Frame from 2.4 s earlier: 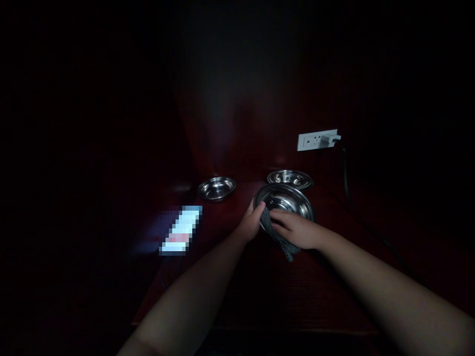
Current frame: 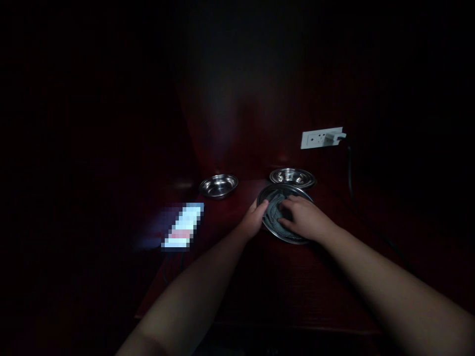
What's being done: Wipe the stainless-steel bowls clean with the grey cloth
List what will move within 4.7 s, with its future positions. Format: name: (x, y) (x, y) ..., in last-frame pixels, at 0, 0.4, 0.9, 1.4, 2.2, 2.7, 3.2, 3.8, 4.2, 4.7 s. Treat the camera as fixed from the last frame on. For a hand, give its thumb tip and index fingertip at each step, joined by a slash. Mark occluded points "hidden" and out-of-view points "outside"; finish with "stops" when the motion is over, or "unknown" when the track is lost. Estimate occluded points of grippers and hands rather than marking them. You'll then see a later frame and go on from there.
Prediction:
right hand: (279, 219)/(280, 212) (280, 219)/(279, 211) (281, 221)/(280, 211) (281, 223)/(283, 214) (289, 222)/(283, 215) (290, 221)/(284, 218) (290, 224)/(287, 224) (276, 227)/(271, 227) (274, 223)/(267, 208) (280, 217)/(281, 204)

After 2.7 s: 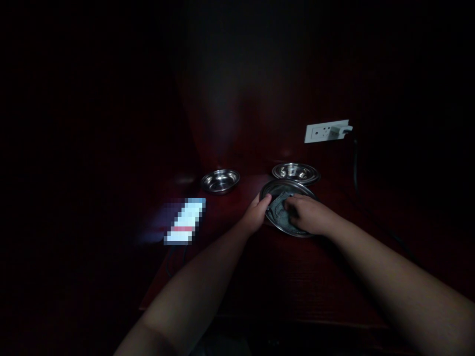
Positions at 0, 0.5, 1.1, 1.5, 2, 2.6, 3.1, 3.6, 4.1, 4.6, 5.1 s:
grey cloth: (281, 210) (280, 214) (276, 216) (279, 206) (284, 201) (282, 208) (277, 212) (276, 209) (278, 198) (284, 198) (281, 204)
right hand: (293, 217)/(287, 213) (293, 219)/(290, 220) (279, 222)/(273, 222) (276, 218)/(270, 203) (283, 212)/(284, 199) (287, 216)/(287, 210) (282, 221)/(279, 221) (276, 219)/(264, 204) (283, 210)/(276, 195) (293, 205)/(292, 204) (284, 212)/(286, 207)

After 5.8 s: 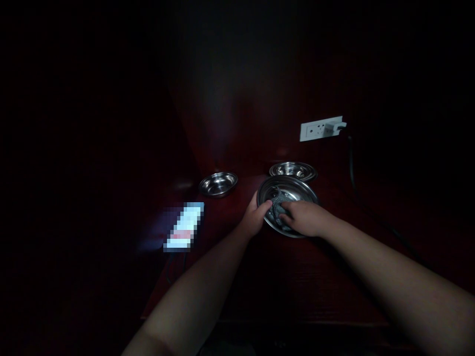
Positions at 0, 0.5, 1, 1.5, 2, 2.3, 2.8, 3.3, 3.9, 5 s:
stainless-steel bowl: (288, 206) (289, 206) (296, 207) (300, 212) (286, 203) (287, 204) (289, 205) (288, 204) (291, 207) (287, 205)
grey cloth: (281, 210) (278, 210) (277, 209) (278, 195) (282, 202) (278, 213) (276, 216) (274, 213) (273, 203) (276, 216)
left hand: (272, 201)/(269, 186) (272, 201)/(270, 187) (273, 197)/(277, 187) (284, 206)/(280, 189) (272, 199)/(266, 183) (271, 198)/(267, 184) (271, 197)/(270, 187) (267, 193)/(270, 187) (267, 194)/(272, 190) (266, 193)/(269, 186)
right hand: (281, 215)/(283, 213) (278, 217)/(279, 216) (276, 216)/(268, 205) (287, 199)/(277, 196) (293, 207)/(286, 205) (283, 219)/(281, 216) (278, 222)/(272, 220) (277, 218)/(271, 216) (279, 210)/(273, 206) (285, 223)/(278, 220)

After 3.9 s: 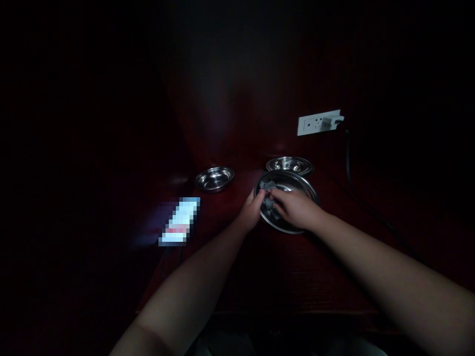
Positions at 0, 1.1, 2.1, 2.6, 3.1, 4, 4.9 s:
grey cloth: (269, 198) (272, 211) (271, 198) (275, 190) (281, 193) (278, 204) (269, 203)
right hand: (275, 205)/(270, 201) (281, 218)/(274, 215) (274, 201)/(267, 195) (281, 197)/(274, 187) (294, 198)/(284, 194) (286, 213)/(282, 208) (272, 206)/(267, 203)

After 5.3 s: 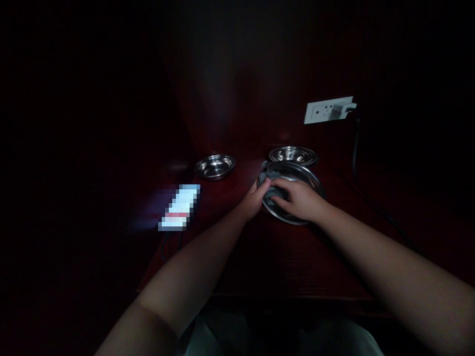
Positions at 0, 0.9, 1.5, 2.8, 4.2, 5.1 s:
grey cloth: (271, 186) (283, 184) (276, 202) (273, 203) stops
right hand: (274, 198)/(265, 186) (295, 190)/(287, 188) (284, 210)/(284, 215) (277, 208)/(277, 211) (278, 212)/(275, 212) (273, 204)/(269, 204)

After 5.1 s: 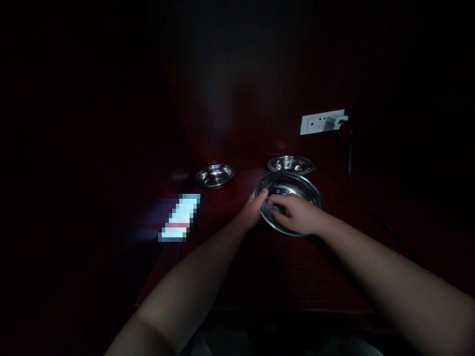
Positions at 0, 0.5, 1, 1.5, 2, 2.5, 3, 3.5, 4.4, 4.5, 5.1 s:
grey cloth: (272, 210) (270, 206) (268, 194) (274, 190) (279, 183) (283, 195) (272, 206) (267, 198) (271, 184) (273, 181) (277, 188)
right hand: (272, 214)/(269, 214) (270, 212)/(267, 210) (270, 205)/(262, 203) (272, 204)/(269, 186) (288, 195)/(282, 194) (286, 201)/(288, 199) (278, 214)/(278, 213) (273, 206)/(267, 203) (281, 193)/(275, 191) (285, 190)/(278, 188) (282, 200)/(281, 192)

